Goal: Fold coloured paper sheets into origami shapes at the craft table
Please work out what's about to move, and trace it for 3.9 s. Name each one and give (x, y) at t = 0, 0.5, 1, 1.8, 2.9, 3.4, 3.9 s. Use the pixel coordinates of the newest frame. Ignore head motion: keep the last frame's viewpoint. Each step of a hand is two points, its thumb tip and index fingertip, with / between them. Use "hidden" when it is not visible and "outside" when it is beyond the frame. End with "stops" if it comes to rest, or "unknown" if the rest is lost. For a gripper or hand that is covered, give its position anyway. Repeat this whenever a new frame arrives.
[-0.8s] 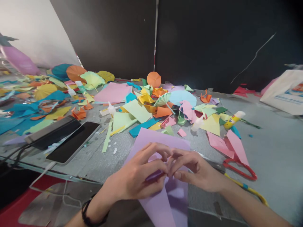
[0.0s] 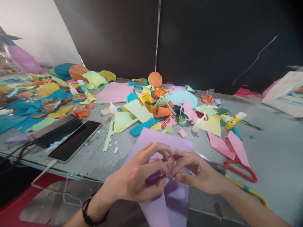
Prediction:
lilac paper sheet: (163, 177) (163, 177) (163, 177) (163, 177) (163, 177) (160, 174) (162, 169)
left hand: (161, 175)/(170, 179) (165, 180)/(173, 182) (163, 180)/(172, 184) (165, 180)/(174, 184) (164, 177)/(169, 181) (150, 153)/(151, 158) (131, 169)/(134, 175)

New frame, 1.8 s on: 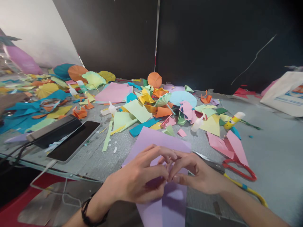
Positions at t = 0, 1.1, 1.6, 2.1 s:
lilac paper sheet: (162, 176) (162, 176) (159, 174) (161, 168)
left hand: (164, 179)/(173, 183) (163, 177)/(168, 180) (149, 153)/(150, 158) (130, 169)/(133, 175)
right hand: (171, 182)/(168, 186) (173, 177)/(171, 179) unknown

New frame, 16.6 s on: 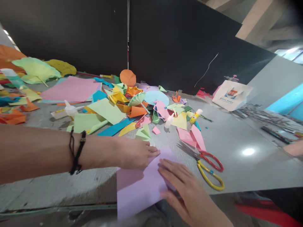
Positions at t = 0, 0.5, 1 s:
left hand: (142, 157)/(153, 162) (143, 158)/(154, 165) (137, 160)/(138, 167)
right hand: (161, 191)/(157, 169) (148, 225)/(151, 191) (181, 214)/(181, 188)

